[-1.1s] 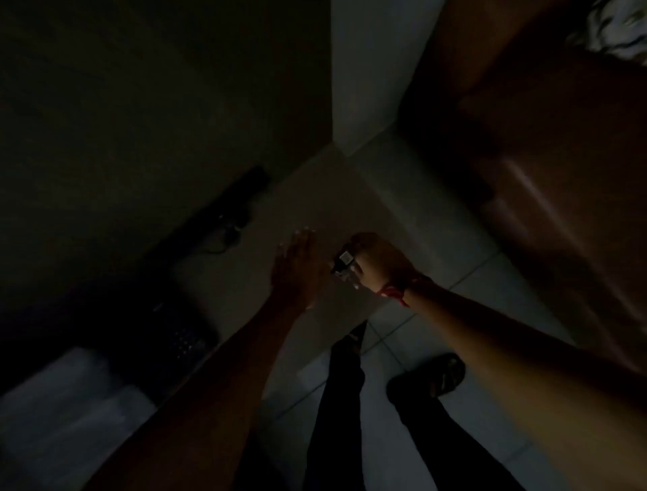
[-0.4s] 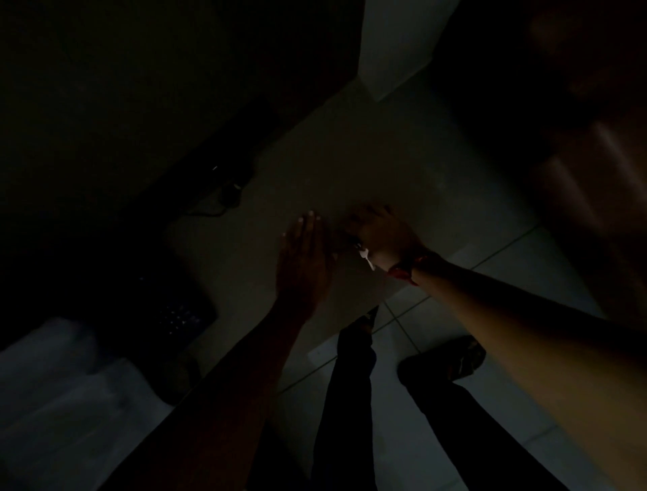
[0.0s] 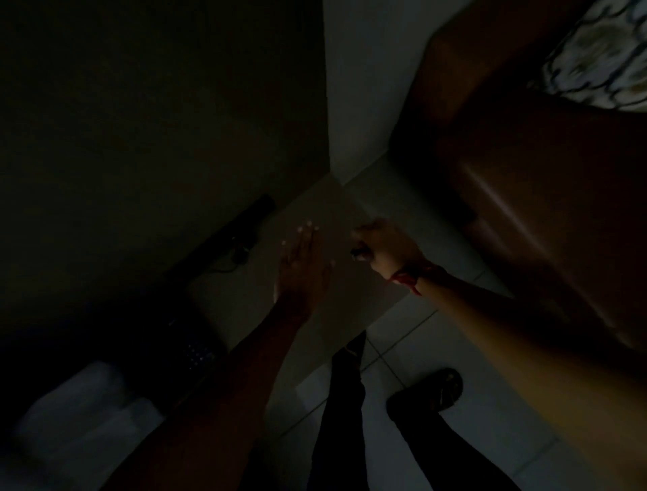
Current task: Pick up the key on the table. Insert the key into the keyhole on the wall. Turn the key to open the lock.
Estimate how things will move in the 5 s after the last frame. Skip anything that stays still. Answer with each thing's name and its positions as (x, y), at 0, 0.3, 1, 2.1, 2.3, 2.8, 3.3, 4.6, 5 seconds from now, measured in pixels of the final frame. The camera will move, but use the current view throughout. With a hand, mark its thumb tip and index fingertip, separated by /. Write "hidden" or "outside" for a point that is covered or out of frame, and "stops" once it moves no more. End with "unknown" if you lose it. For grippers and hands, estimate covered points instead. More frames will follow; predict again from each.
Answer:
silver key with black tag fob: (360, 252) (429, 153) hidden hidden hidden hidden hidden hidden hidden
left hand: (329, 258)/(312, 226) (364, 168)/(344, 112) unknown
right hand: (362, 251)/(356, 239) (432, 154)/(430, 142) unknown

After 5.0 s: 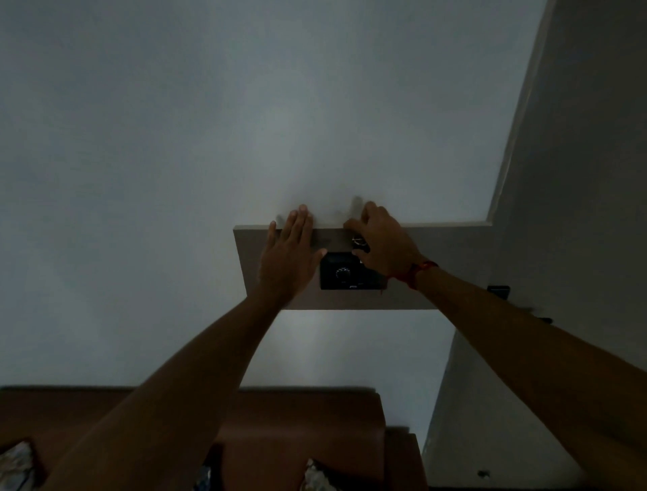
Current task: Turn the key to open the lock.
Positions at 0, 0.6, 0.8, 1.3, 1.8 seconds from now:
silver key with black tag fob: (360, 246) (361, 255) (364, 255) (365, 255) (363, 260)
right hand: (356, 250)/(353, 228) (366, 246)/(361, 248) (375, 247)/(364, 248) (379, 247)/(368, 244) (377, 254)/(366, 248)

